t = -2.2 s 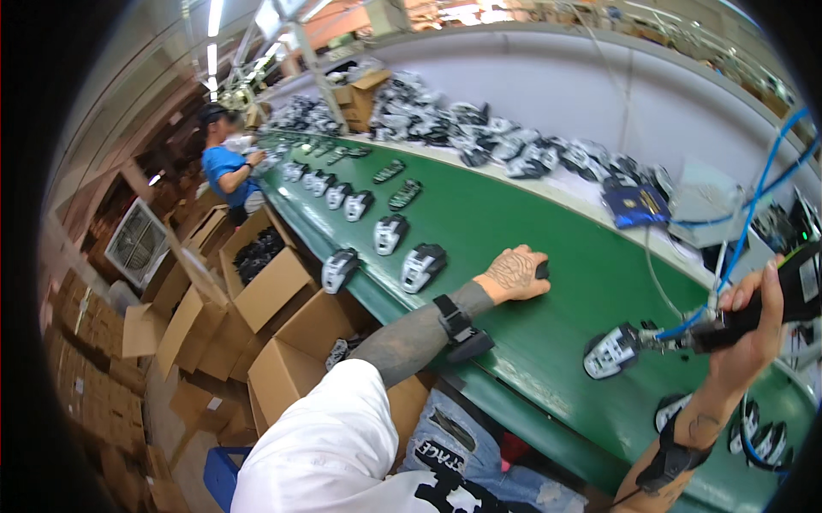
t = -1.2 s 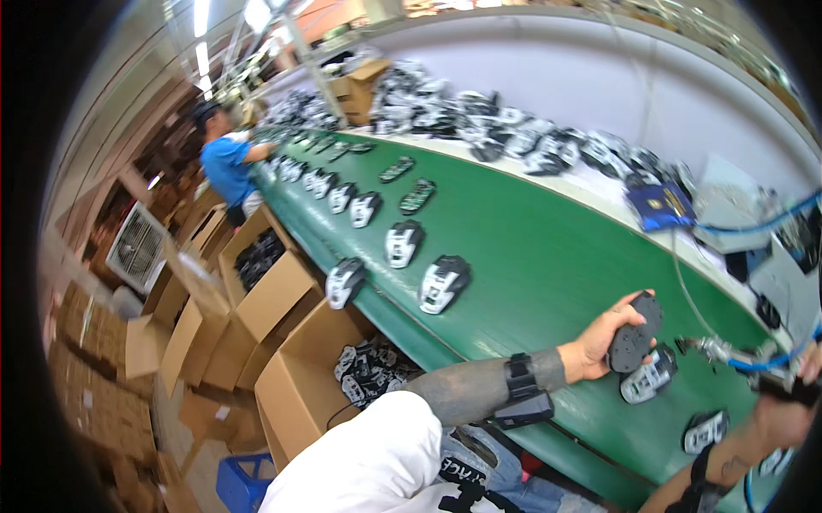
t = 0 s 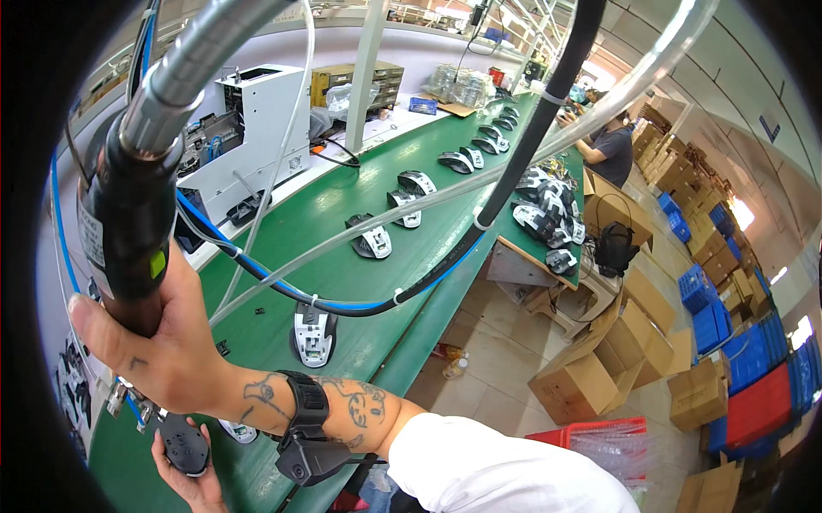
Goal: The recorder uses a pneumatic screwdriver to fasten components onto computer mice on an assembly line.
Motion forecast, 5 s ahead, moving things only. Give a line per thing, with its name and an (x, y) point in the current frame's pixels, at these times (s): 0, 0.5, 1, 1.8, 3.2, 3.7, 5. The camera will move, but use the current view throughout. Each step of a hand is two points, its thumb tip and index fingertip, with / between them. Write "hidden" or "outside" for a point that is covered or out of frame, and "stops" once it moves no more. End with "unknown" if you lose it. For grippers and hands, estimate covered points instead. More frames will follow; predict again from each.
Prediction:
black pneumatic screwdriver: (131, 231) (97, 257) (122, 299) (108, 263) (128, 384) (126, 347) (144, 292)
black and white computer mouse: (184, 444) (181, 464) (169, 463) (174, 469) (161, 450) (143, 462) (148, 445)
left hand: (158, 430)/(166, 413) (151, 454)/(153, 430) (159, 451)/(165, 428) (157, 467)/(160, 427) (171, 437)/(168, 407) (137, 443)/(139, 408) (153, 422)/(156, 399)
right hand: (90, 322)/(90, 221) (72, 350)/(67, 265) (88, 341)/(90, 321) (84, 359)/(83, 291) (129, 341)/(92, 362) (110, 291)/(87, 305) (116, 217)/(108, 238)

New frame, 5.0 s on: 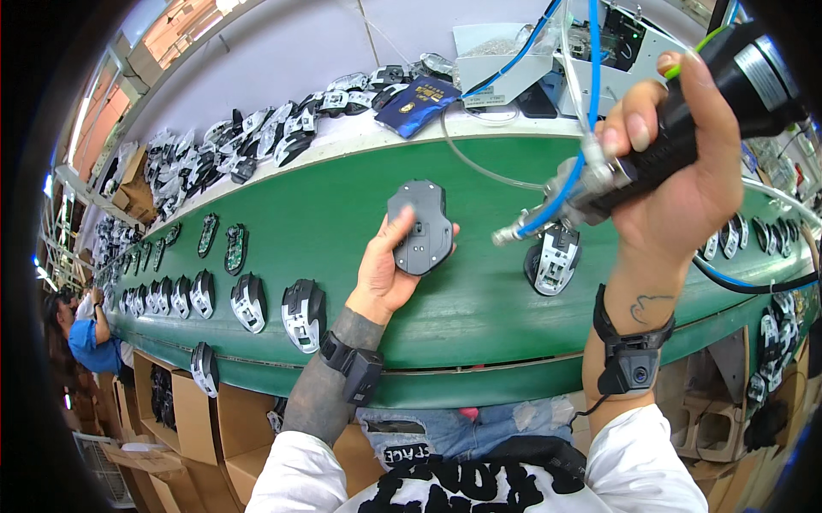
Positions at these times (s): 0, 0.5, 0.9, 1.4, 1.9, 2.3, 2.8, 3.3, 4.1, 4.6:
black pneumatic screwdriver: (668, 141) (676, 146) (666, 145) (661, 128) (682, 164) (694, 168) (698, 180) (678, 163) (627, 177) (628, 187)
black and white computer mouse: (420, 228) (493, 279) stops
black and white computer mouse: (249, 303) (249, 303) (235, 236) (246, 242) (345, 198) (449, 252) (453, 264) (429, 249) (406, 235) (406, 234)
left hand: (407, 210)/(424, 196) (360, 291)/(316, 260) (247, 235)/(230, 221) (261, 236)/(245, 220) (338, 169)/(361, 155) (435, 228)/(460, 204) (442, 239)/(468, 208) (410, 224)/(438, 197) (383, 210)/(402, 189) (380, 213)/(402, 186)
right hand: (710, 78)/(656, 62) (705, 95)/(650, 64) (687, 95)/(647, 70) (680, 83)/(638, 59) (711, 125)/(677, 90) (747, 147)/(694, 93) (757, 158)/(700, 103) (732, 137)/(678, 98) (680, 116)/(603, 82) (678, 127)/(595, 94)

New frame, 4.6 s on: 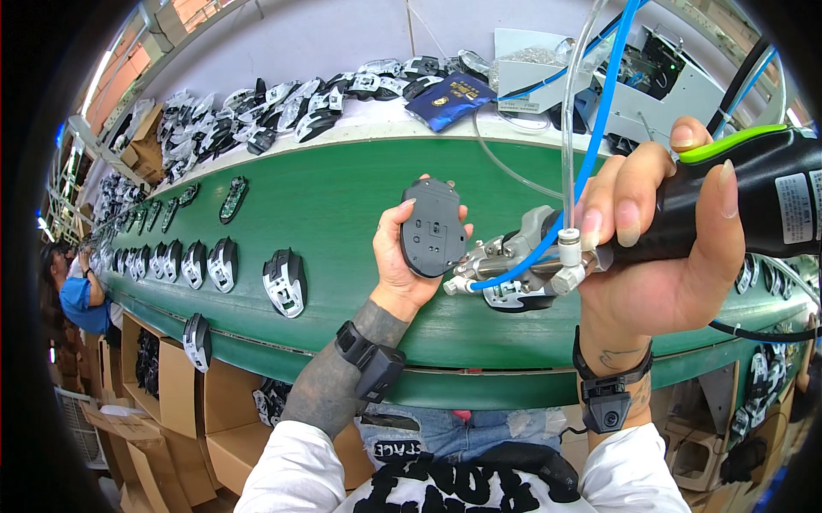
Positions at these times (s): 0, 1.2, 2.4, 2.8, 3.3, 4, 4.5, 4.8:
black pneumatic screwdriver: (681, 215) (687, 214) (699, 188) (687, 184) (692, 191) (696, 183) (705, 182) (733, 196)
black and white computer mouse: (432, 228) (475, 242) (499, 271) stops
black and white computer mouse: (197, 341) (197, 341) (216, 343) (203, 337) (256, 183) (302, 211) (346, 220) (436, 202)
left hand: (408, 203)/(432, 179) (466, 224)/(468, 207) (227, 372)/(194, 331) (214, 349)/(181, 332) (261, 191)/(243, 173) (314, 228)/(291, 196) (356, 216)/(352, 193) (411, 178)/(455, 168)
right hand: (730, 170)/(665, 126) (735, 172)/(671, 125) (711, 137)/(678, 110) (713, 139)/(679, 108) (715, 138)/(687, 111) (709, 127)/(692, 112) (718, 131)/(696, 112) (769, 167)/(738, 136)

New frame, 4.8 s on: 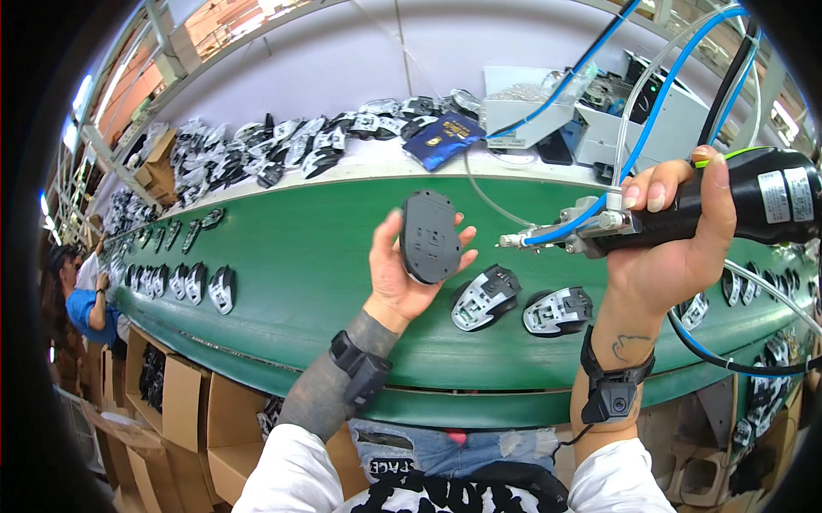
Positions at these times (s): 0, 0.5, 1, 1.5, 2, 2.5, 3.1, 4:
black pneumatic screwdriver: (687, 209) (672, 217) (671, 215) (668, 214) (664, 213) (633, 222) (700, 225) (611, 225)
black and white computer mouse: (429, 236) (464, 276) (454, 270) (453, 271) (451, 273) (414, 250) (407, 245) (418, 252)
left hand: (403, 215)/(444, 205) (434, 262)/(475, 255) (428, 252)/(461, 246) (424, 252)/(462, 244) (427, 253)/(459, 228) (398, 228)/(423, 216) (404, 229)/(406, 211) (398, 232)/(434, 216)
right hand: (723, 174)/(691, 150) (738, 192)/(685, 140) (737, 190)/(684, 138) unknown

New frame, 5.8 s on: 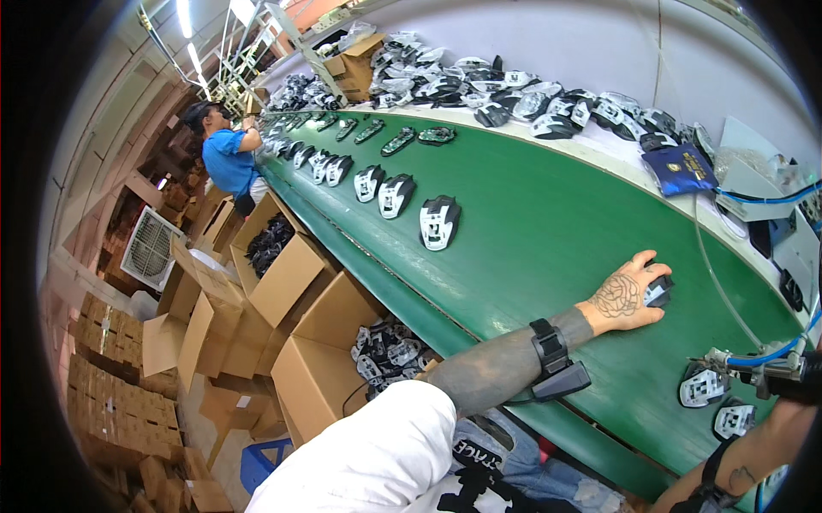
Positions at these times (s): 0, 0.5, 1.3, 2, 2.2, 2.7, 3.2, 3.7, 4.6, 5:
black and white computer mouse: (655, 289) (646, 283) (661, 296) (659, 301) (602, 264) hidden hidden hidden hidden hidden
left hand: (656, 315)/(665, 270) (649, 304)/(655, 271) (657, 318)/(668, 282) (651, 322)/(663, 290) (622, 287)/(628, 255) (685, 364)/(700, 339) (672, 368)/(686, 348) (670, 374)/(684, 355) (669, 384)/(682, 369) (664, 391)/(676, 378)

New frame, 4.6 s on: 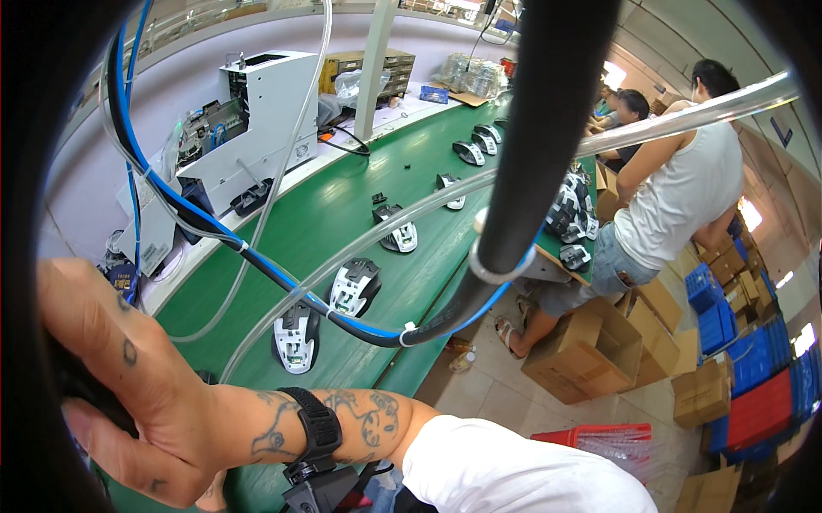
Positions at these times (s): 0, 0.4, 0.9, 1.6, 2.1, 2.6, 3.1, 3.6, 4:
black pneumatic screwdriver: (77, 382) (82, 402) (87, 410) (90, 414) (87, 417) hidden (151, 321) (164, 310) (162, 314)
left hand: (280, 395)/(269, 377) (286, 401)/(277, 384) (297, 387)/(289, 370) (311, 371)/(305, 355) (329, 353)/(323, 338) (307, 341)/(300, 325) (168, 474)/(142, 472) unknown

